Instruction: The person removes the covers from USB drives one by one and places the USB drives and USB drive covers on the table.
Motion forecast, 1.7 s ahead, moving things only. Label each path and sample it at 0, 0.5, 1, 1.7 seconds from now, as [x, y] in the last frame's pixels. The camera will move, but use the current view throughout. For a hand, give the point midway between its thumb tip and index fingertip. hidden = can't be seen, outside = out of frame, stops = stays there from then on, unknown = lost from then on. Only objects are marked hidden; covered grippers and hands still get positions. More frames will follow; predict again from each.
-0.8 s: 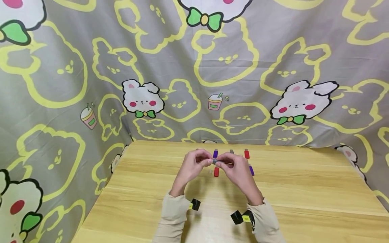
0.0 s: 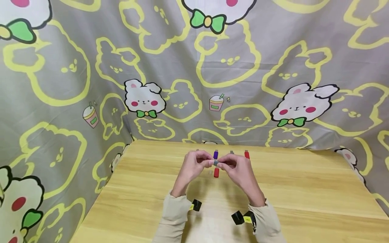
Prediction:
gray USB drive: [216, 163] [224, 161] [217, 161] [199, 170]
clear plastic USB cover: hidden [204, 157] [183, 160] [186, 167]
left hand: [214, 162] [205, 157] [183, 160] [185, 167]
right hand: [219, 164] [227, 163] [216, 163] [200, 168]

